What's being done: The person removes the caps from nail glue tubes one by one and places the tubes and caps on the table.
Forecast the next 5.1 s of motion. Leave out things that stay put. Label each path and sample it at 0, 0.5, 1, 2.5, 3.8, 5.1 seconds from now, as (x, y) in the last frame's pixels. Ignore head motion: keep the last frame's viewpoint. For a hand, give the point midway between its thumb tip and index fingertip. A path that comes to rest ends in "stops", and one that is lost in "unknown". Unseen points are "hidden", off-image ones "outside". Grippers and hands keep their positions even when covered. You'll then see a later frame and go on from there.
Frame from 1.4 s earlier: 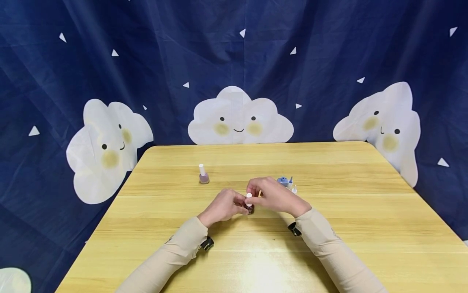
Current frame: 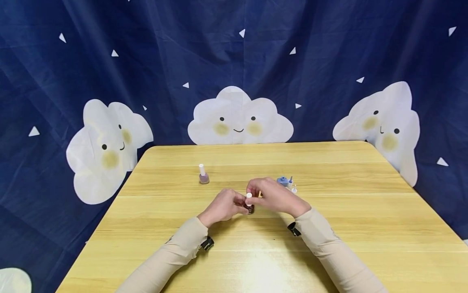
right hand: (246, 201) (244, 201) (244, 199) (244, 200) (244, 198) (256, 196)

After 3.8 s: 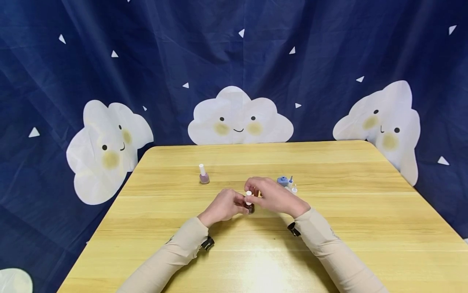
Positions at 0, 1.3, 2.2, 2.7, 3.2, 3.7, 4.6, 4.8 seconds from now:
dark red nail polish bottle: (250, 208) (250, 207) (250, 208) (252, 208) (271, 202) (286, 201) (289, 198) (290, 198)
white cap with dark red brush: (249, 197) (256, 195) (263, 198) (273, 191) (295, 190) (303, 197) (299, 195) (298, 196)
left hand: (248, 211) (249, 210) (248, 209) (250, 210) (269, 206) (285, 204) (288, 202) (288, 202)
right hand: (244, 198) (256, 196) (266, 203) (273, 195) (293, 194) (302, 201) (297, 200) (296, 199)

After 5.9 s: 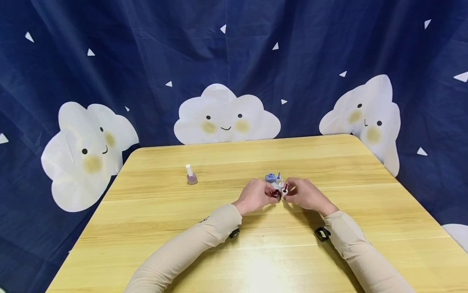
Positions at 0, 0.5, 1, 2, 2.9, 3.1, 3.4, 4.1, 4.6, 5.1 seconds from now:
mauve nail polish bottle with white cap: (191, 177) (191, 177) (191, 177) (191, 177) (209, 182) (220, 187) (231, 195) (239, 197) stops
left hand: (276, 199) (276, 200) (250, 187) (182, 171) (209, 184) (219, 190) (230, 198) (240, 201) stops
right hand: (284, 197) (294, 192) (275, 190) (200, 171) (204, 175) (212, 176) (226, 182) (234, 191) stops

